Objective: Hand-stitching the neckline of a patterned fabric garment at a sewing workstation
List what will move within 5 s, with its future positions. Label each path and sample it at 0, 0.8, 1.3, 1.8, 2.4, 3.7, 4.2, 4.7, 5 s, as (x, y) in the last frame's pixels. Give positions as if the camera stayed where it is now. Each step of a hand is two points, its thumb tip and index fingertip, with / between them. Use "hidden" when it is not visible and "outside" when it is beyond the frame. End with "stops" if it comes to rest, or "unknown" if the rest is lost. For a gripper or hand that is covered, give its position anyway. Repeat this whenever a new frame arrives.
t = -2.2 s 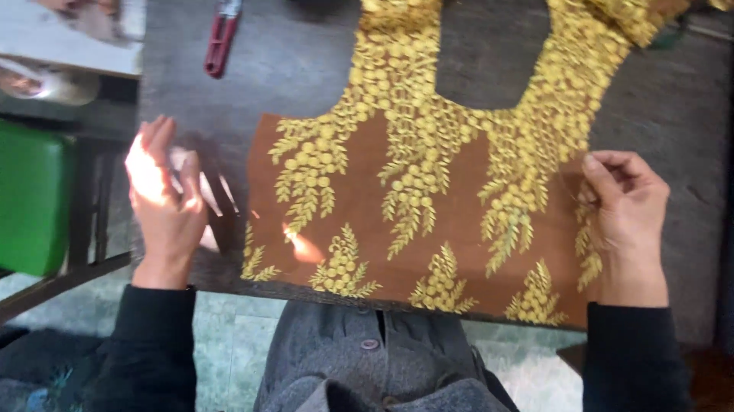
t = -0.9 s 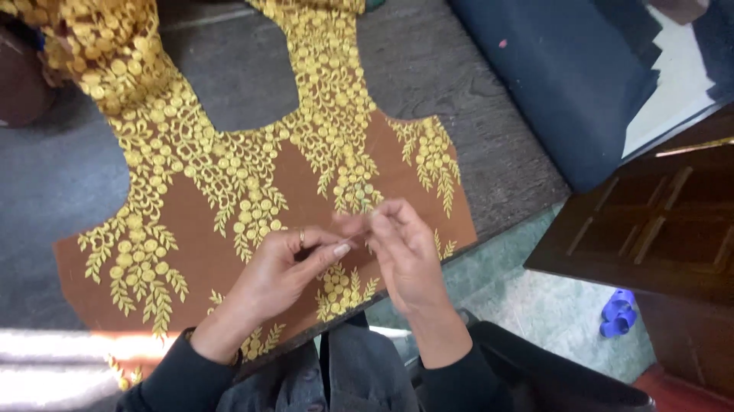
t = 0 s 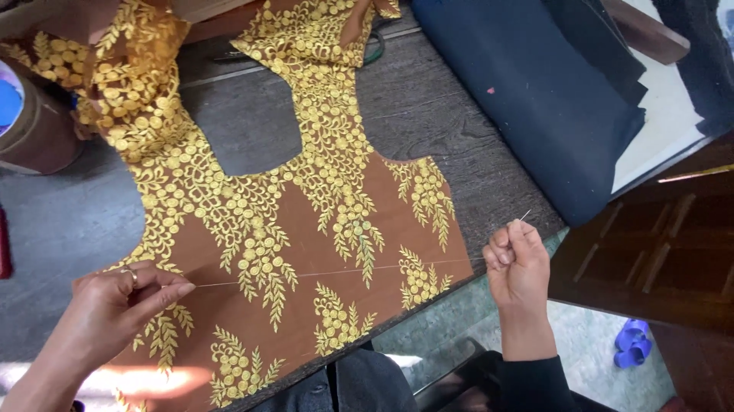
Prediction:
sewing needle with white thread: (524, 216) (586, 142) hidden hidden hidden (427, 146) (434, 149) stops
left hand: (183, 293)/(185, 291) (185, 250)/(179, 248) (334, 204)/(308, 187) (332, 313)/(318, 307) (390, 217)/(356, 215) (493, 164)/(457, 160) (486, 156)/(452, 154) stops
right hand: (515, 222)/(517, 232) (571, 154)/(577, 163) unknown

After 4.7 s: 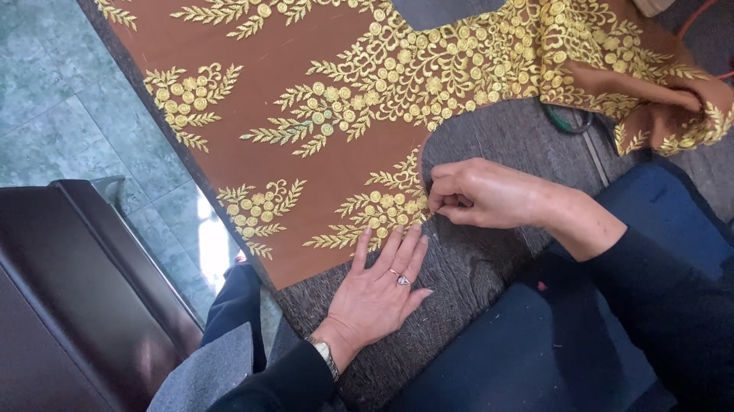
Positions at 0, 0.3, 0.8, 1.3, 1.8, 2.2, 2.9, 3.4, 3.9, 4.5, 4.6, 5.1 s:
sewing needle with white thread: (428, 216) (428, 215) (426, 213) (422, 216) (421, 215) (423, 214) (423, 213) (419, 217) (421, 216) (397, 224) stops
right hand: (446, 214)/(439, 216) (445, 214)/(438, 216) (439, 211)/(433, 212) (429, 213)/(432, 214) (433, 212)/(432, 215) (433, 212)/(434, 214) (431, 212)/(431, 215) (424, 214)/(430, 218) (429, 215)/(435, 218) (409, 225)/(410, 221) stops

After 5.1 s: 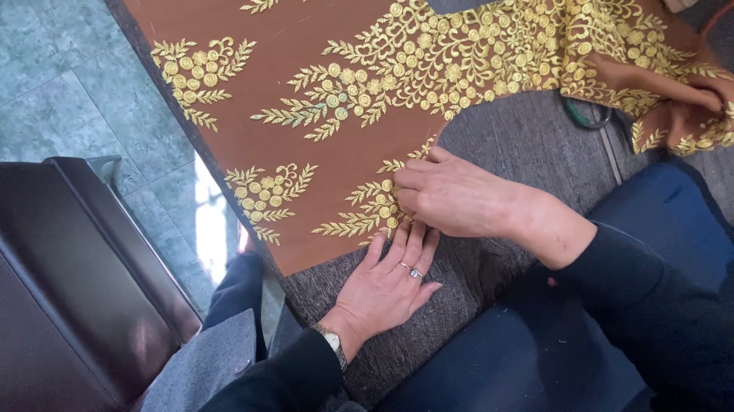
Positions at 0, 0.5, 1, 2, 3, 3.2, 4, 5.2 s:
sewing needle with white thread: (407, 214) (410, 219) (410, 217) hidden (524, 159) (572, 142) (710, 100) (442, 200)
right hand: (418, 215)/(420, 209) (421, 221)/(419, 210) (418, 221)/(425, 213) (515, 179)/(499, 169) (530, 159)/(531, 156) (578, 142)/(582, 143) (723, 91)/outside (451, 203)/(455, 199)

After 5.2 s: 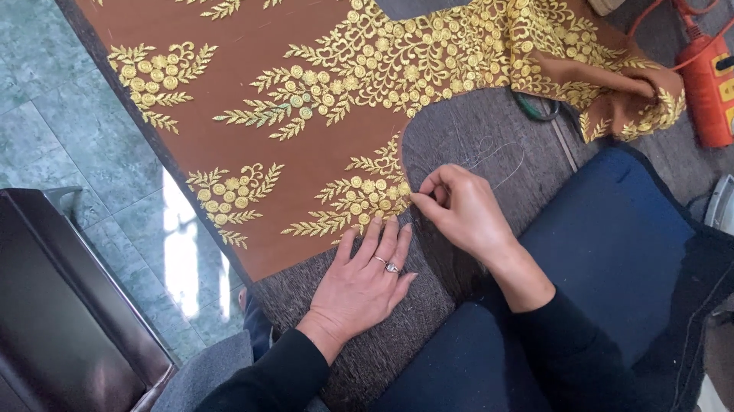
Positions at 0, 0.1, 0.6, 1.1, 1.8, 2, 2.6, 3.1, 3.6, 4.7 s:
sewing needle with white thread: (412, 195) (411, 195) (466, 164) (440, 174) (399, 213) (397, 211) (396, 209) (396, 208) (391, 210) (391, 212)
left hand: (412, 276)/(409, 228) (412, 276)/(409, 228) (413, 232)/(398, 176) (422, 239)/(412, 182) (395, 278)/(382, 226) stops
right hand: (420, 197)/(423, 193) (417, 199)/(422, 195) (478, 153)/(458, 143) (454, 159)/(447, 151) (410, 213)/(410, 217) (408, 212)/(408, 215) (407, 207)/(405, 211) (402, 202)/(400, 207) (400, 207)/(396, 210) (397, 210)/(400, 211)

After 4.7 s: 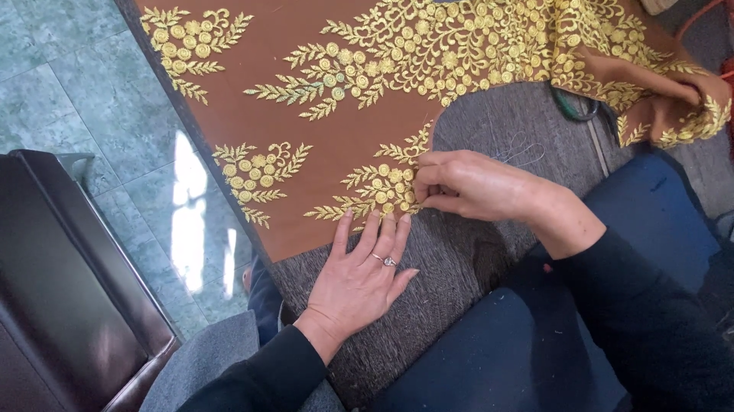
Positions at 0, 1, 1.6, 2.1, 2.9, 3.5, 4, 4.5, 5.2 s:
sewing needle with white thread: (417, 205) (389, 217) hidden hidden (550, 158) (650, 135) (667, 142) (677, 141) (425, 190)
left hand: (415, 273)/(407, 219) (415, 272)/(403, 228) (414, 271)/(407, 221) (415, 274)/(408, 222) (416, 274)/(408, 221) (415, 275)/(409, 221) (416, 275)/(409, 222) (416, 275)/(409, 222) (429, 250)/(426, 184)
right hand: (424, 203)/(427, 205) (399, 218)/(400, 214) (487, 106)/(473, 117) (463, 194)/(447, 186) (553, 162)/(559, 163) (656, 131)/(665, 138) (677, 138)/(691, 142) (683, 141)/(693, 143) (432, 188)/(438, 190)

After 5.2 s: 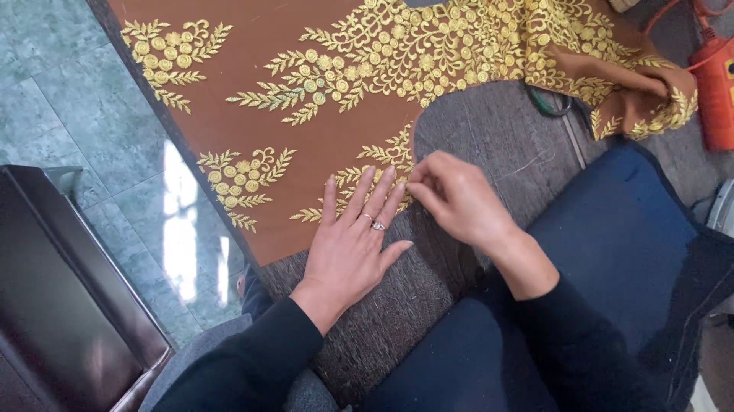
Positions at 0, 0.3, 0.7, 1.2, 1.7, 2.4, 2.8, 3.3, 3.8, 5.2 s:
sewing needle with white thread: (407, 187) (406, 188) (404, 191) (377, 217) (376, 216) (377, 218) (376, 218) (374, 218) (372, 220) hidden
left hand: (413, 244)/(407, 180) (390, 243)/(367, 178) (376, 281)/(360, 227) (383, 279)/(373, 225) stops
right hand: (413, 184)/(419, 186) (453, 157)/(432, 144) (411, 190)/(414, 190) (389, 215)/(388, 215) (390, 216)/(390, 216) (391, 216)/(390, 217) (388, 214)/(388, 216) (383, 216)/(385, 217) (381, 218)/(383, 216) (609, 59)/(595, 77)

